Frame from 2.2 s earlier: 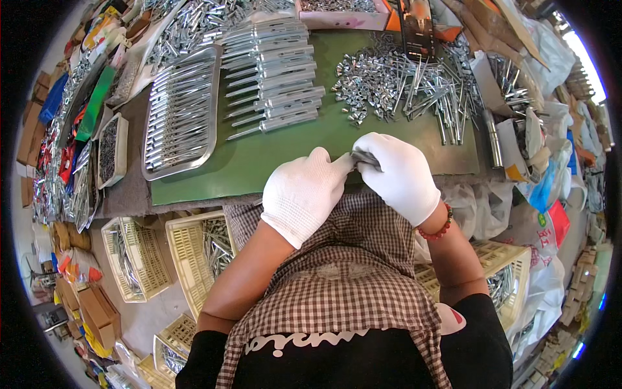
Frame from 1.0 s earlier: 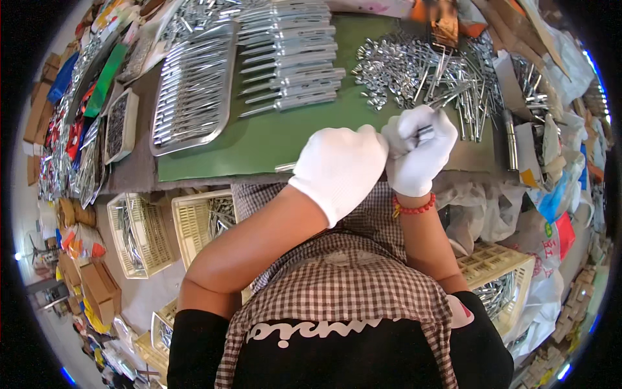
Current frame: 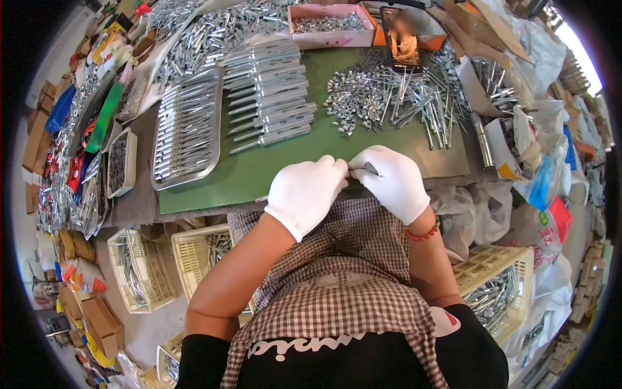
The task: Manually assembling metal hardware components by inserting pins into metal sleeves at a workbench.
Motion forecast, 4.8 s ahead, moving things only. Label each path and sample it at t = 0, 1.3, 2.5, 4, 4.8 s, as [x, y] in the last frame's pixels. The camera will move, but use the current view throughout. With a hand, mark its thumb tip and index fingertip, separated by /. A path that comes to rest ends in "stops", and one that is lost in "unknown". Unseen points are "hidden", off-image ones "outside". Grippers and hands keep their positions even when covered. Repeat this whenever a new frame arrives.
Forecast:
metal punch tool: [369, 168] [390, 148] [353, 168] [351, 170] [367, 160]
metal sleeve with bolt: [311, 184] [317, 178] [249, 225] hidden hidden
metal sleeve with bolt: hidden hidden hidden [282, 108] [316, 178]
left hand: [343, 183]/[332, 177] [346, 179]/[337, 172] [244, 229]/[255, 229] [291, 114]/[287, 103] [328, 184]/[334, 161]
right hand: [359, 171]/[354, 167] [403, 127]/[385, 156] [334, 169]/[336, 174] [339, 174]/[327, 164] [358, 163]/[358, 172]

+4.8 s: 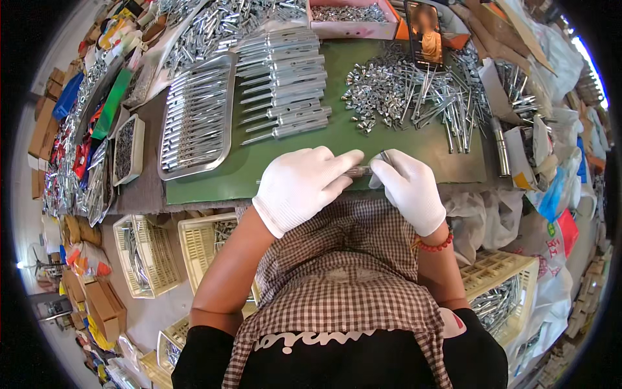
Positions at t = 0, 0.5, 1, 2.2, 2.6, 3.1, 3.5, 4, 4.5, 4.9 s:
metal punch tool: [385, 159] [380, 126] [361, 129] [401, 120] [392, 144] [381, 166] [383, 164] [403, 135] [419, 144] [400, 126]
metal sleeve with bolt: [330, 175] [330, 175] [327, 175] [340, 175] [339, 177] [341, 176] [340, 174] [333, 178] [326, 176] [221, 256]
left hand: [343, 182]/[351, 159] [340, 172]/[347, 163] [340, 171]/[347, 162] [347, 174]/[355, 165] [347, 174]/[354, 165] [349, 175]/[355, 163] [354, 176]/[358, 159] [355, 177]/[357, 167] [344, 176]/[335, 170] [225, 257]/[217, 249]
right hand: [375, 162]/[374, 171] [372, 136]/[383, 133] [363, 136]/[367, 128] [393, 124]/[403, 121] [386, 144]/[389, 139] [373, 168]/[376, 164] [373, 163]/[382, 159] [417, 112]/[388, 142] [439, 120]/[412, 141] [392, 128]/[400, 123]

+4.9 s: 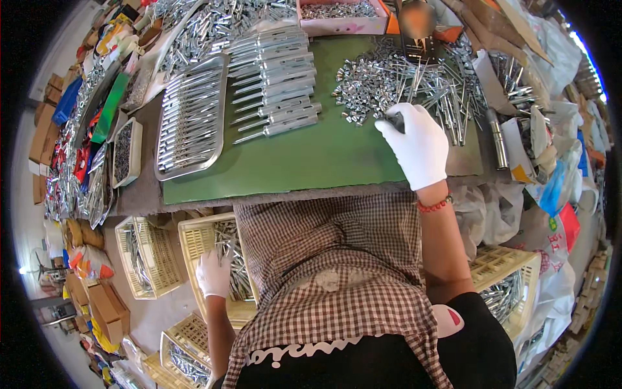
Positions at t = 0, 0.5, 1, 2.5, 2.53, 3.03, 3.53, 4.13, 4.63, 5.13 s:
metal punch tool: [394, 121] [414, 122] [421, 131] [392, 152] [392, 153] [388, 152] [377, 90] [371, 162] [383, 114] [393, 147]
metal sleeve with bolt: [283, 127] [283, 127] [287, 135] [330, 169] [330, 169] [324, 169] [328, 172] stops
left hand: [224, 256]/[216, 247] [280, 162]/[284, 144] [295, 140]/[293, 127] [334, 173]/[348, 151] [334, 172]/[348, 152] [335, 172]/[348, 158] [333, 171]/[343, 161] [335, 170]/[342, 158] [334, 171]/[342, 164] [342, 172]/[347, 163]
right hand: [385, 123]/[394, 118] [406, 124]/[409, 121] [407, 133]/[401, 113] [372, 160]/[375, 158] [373, 160]/[374, 156] [374, 158]/[377, 148] [383, 93]/[384, 86] [361, 164]/[364, 159] [381, 119]/[385, 112] [386, 147]/[381, 138]

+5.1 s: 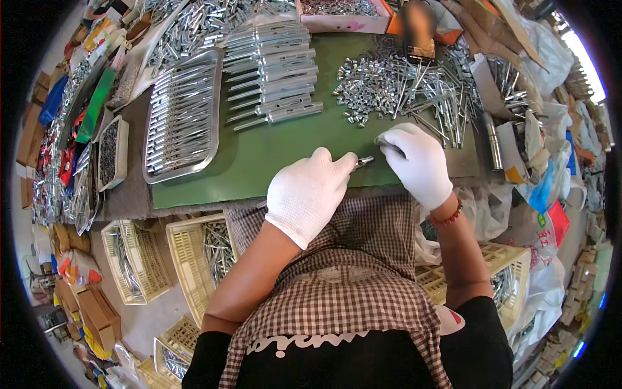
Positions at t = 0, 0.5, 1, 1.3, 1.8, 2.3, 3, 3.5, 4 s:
metal punch tool: [393, 148] [372, 162] [367, 160] [376, 147] [395, 134] [403, 135] [373, 139] [370, 147] [375, 134]
metal sleeve with bolt: [330, 175] [329, 174] [329, 174] [327, 176] [326, 176] [310, 181] hidden hidden hidden
metal sleeve with bolt: [287, 115] [287, 115] [287, 115] [287, 115] [287, 115] [287, 115] [286, 113] [293, 133] [322, 151]
left hand: [342, 174]/[346, 164] [341, 175]/[345, 164] [342, 175]/[348, 166] [345, 177]/[347, 164] [347, 177]/[350, 165] [328, 182]/[319, 176] [299, 125]/[298, 109] [301, 137]/[301, 125] [329, 159]/[324, 140]
right hand: [386, 148]/[380, 139] [368, 165]/[363, 154] [365, 163]/[359, 153] [371, 153]/[368, 138] [408, 113]/[379, 139] [420, 116]/[393, 139] [378, 115]/[363, 130] [374, 121]/[355, 116] [364, 132]/[352, 138]

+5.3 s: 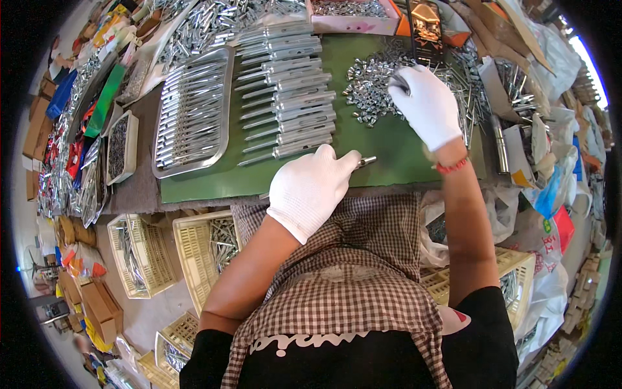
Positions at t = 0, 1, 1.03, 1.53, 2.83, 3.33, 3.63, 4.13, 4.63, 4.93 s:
metal punch tool: [400, 85] [373, 127] [373, 127] [383, 147] [391, 146] [398, 139] [396, 141] [420, 134] [402, 124] [409, 124]
metal sleeve with bolt: [332, 173] [336, 176] [336, 176] [336, 176] [332, 177] [330, 177] [330, 178] [303, 187] hidden hidden
left hand: [342, 172]/[349, 161] [347, 175]/[353, 163] [347, 175]/[354, 164] [347, 174]/[354, 162] [351, 176]/[355, 161] [348, 178]/[356, 164] [349, 180]/[355, 168] [322, 189]/[314, 179] [367, 234]/[371, 216] [395, 241]/[403, 238]
right hand: [391, 93]/[397, 89] [376, 128]/[374, 121] [374, 129]/[373, 122] [377, 148]/[372, 143] [377, 149]/[370, 135] [408, 113]/[384, 142] [411, 116]/[385, 149] [435, 110]/[410, 132] [427, 94]/[412, 106] [428, 105]/[415, 96]

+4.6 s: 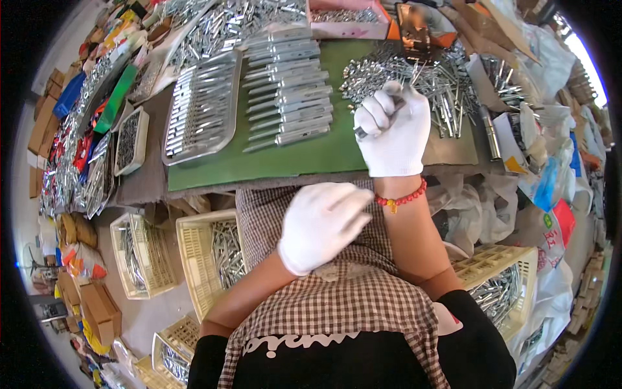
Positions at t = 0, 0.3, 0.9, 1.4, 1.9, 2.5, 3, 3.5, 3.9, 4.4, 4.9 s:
metal punch tool: [389, 111] [396, 112] [418, 130] [387, 148] [382, 140] [381, 145] [369, 82] [393, 134] [374, 156] [377, 155] [395, 114]
metal sleeve with bolt: [295, 137] [295, 137] [295, 138] [288, 144] [329, 153] [327, 163] [336, 163] stops
left hand: [363, 217]/[365, 197] [391, 224]/[397, 218] [313, 146]/[311, 132] [297, 150]/[300, 137] [340, 167]/[341, 144] [333, 163]/[346, 150] [343, 163]/[351, 152] stops
right hand: [410, 84]/[396, 94] [412, 94]/[399, 87] [402, 125]/[390, 120] [373, 149]/[363, 147] [371, 140]/[357, 141] [369, 149]/[371, 155] [371, 83]/[371, 79] [383, 140]/[383, 131] [366, 157]/[370, 150] [370, 159]/[369, 149] [389, 117]/[397, 118]

